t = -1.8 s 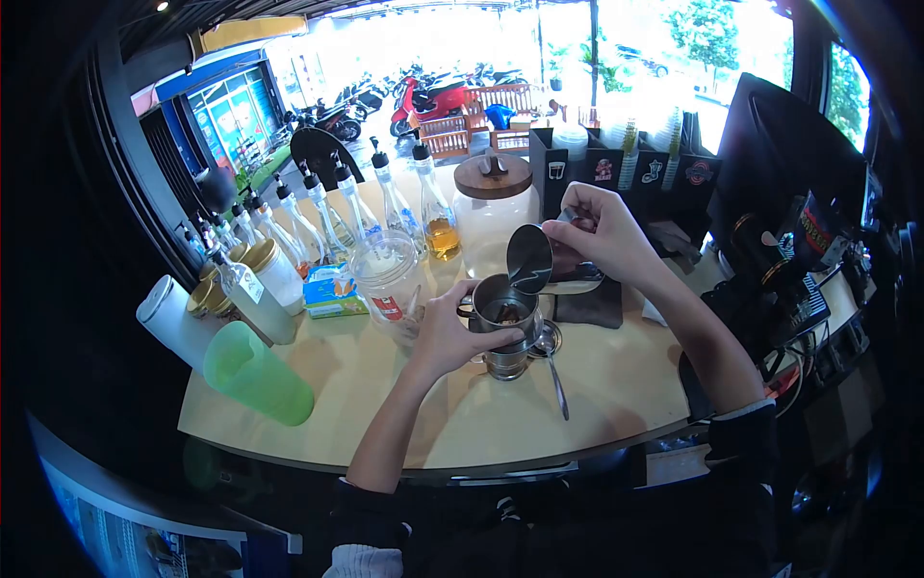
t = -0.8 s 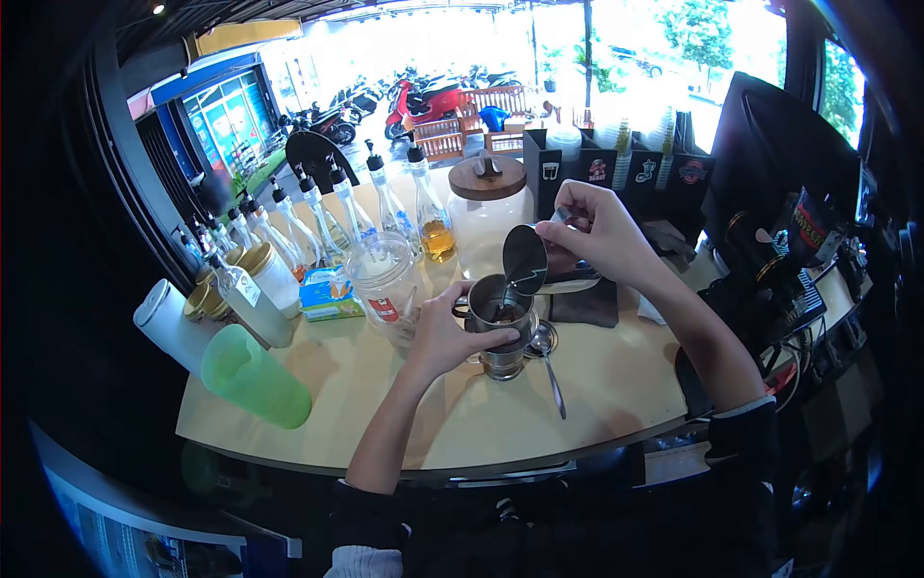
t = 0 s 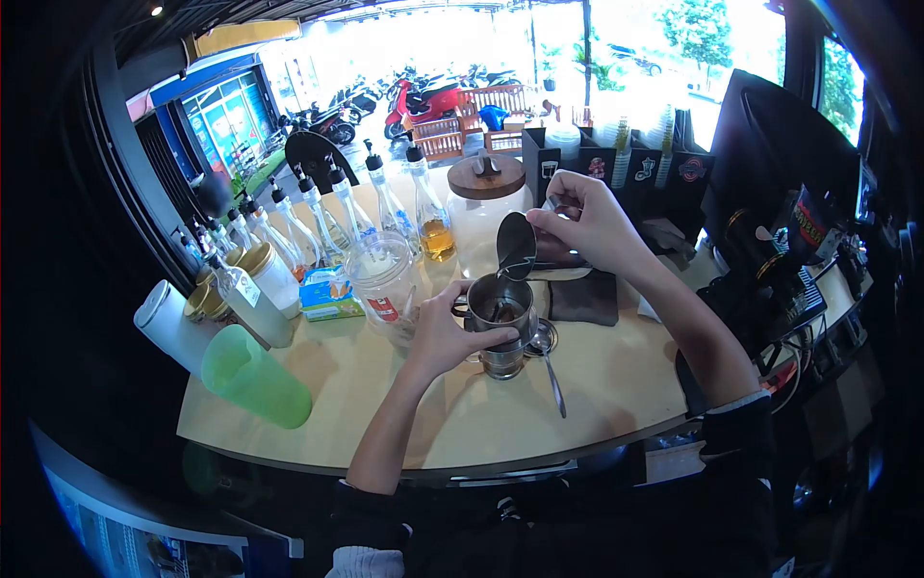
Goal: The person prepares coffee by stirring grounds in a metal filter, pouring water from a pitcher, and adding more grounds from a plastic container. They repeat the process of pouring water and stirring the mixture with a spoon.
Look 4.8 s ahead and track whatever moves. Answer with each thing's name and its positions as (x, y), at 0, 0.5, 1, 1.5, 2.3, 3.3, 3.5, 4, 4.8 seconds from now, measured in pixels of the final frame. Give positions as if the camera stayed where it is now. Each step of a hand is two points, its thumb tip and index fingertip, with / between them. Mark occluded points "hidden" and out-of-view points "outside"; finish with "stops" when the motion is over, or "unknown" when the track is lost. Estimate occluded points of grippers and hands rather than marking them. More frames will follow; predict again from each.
stainless steel pitcher: (541, 243) (547, 242) (535, 245) (548, 257) (531, 247) (595, 289) (607, 318) (607, 333) (610, 336)
right hand: (529, 213)/(558, 210) (535, 212)/(566, 209) (523, 213)/(552, 208) (539, 219)/(562, 216) (525, 214)/(556, 210) (608, 245)/(625, 255) (626, 284)/(637, 295) (634, 310)/(638, 313) (564, 377)/(562, 373)

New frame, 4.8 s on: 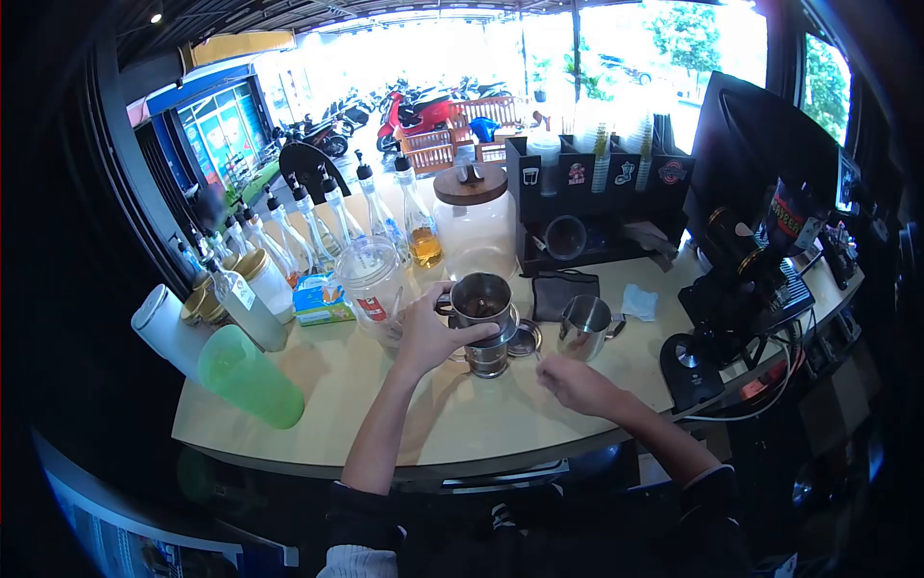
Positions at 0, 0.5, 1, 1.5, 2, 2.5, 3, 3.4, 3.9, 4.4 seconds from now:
metal spoon: (537, 358) (506, 292) (503, 298) (500, 297) (501, 317) (505, 304) (508, 289) (531, 314) (526, 286) (533, 281)
metal coffee filter: (481, 309) (480, 308) (480, 307) (480, 305) (477, 301) (482, 291) (481, 285) (482, 285) (484, 286) (491, 287)
left hand: (491, 327)/(461, 285) (495, 328)/(461, 287) (494, 328)/(459, 287) (495, 327)/(465, 282) (491, 326)/(457, 272) (489, 323)/(463, 258) (478, 319)/(468, 248) (480, 318)/(473, 246) (481, 322)/(480, 249) (489, 323)/(488, 252)
right hand: (546, 373)/(544, 369) (514, 295)/(510, 285) (511, 302)/(505, 291) (515, 310)/(507, 292) (518, 336)/(505, 314) (527, 326)/(506, 303) (535, 324)/(509, 302) (533, 321)/(517, 302) (539, 283)/(526, 283) (538, 274)/(529, 274)

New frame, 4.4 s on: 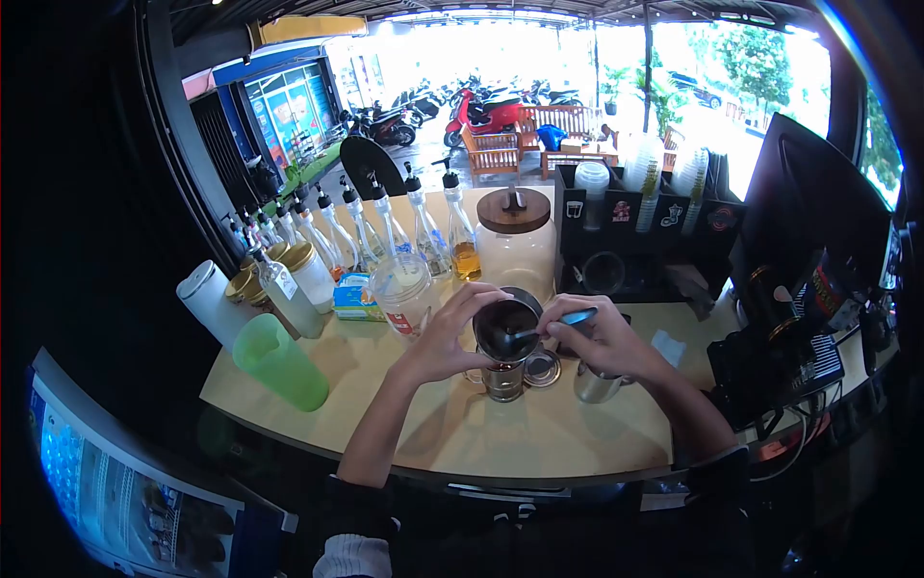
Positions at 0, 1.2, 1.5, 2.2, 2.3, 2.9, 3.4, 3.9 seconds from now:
metal spoon: (546, 329) (535, 337) (533, 338) (530, 335) (530, 342) (524, 333) stops
left hand: (500, 359)/(508, 293) (506, 360)/(495, 295) (507, 362)/(494, 296) (513, 357)/(502, 291) (512, 356)/(501, 291) (514, 357)/(503, 293) (511, 359)/(492, 293) (504, 362)/(485, 294)
right hand: (549, 325)/(542, 323) (552, 367)/(536, 343) (546, 363)/(531, 341) (539, 366)/(531, 341) (538, 369)/(529, 345) (532, 356)/(528, 339) stops

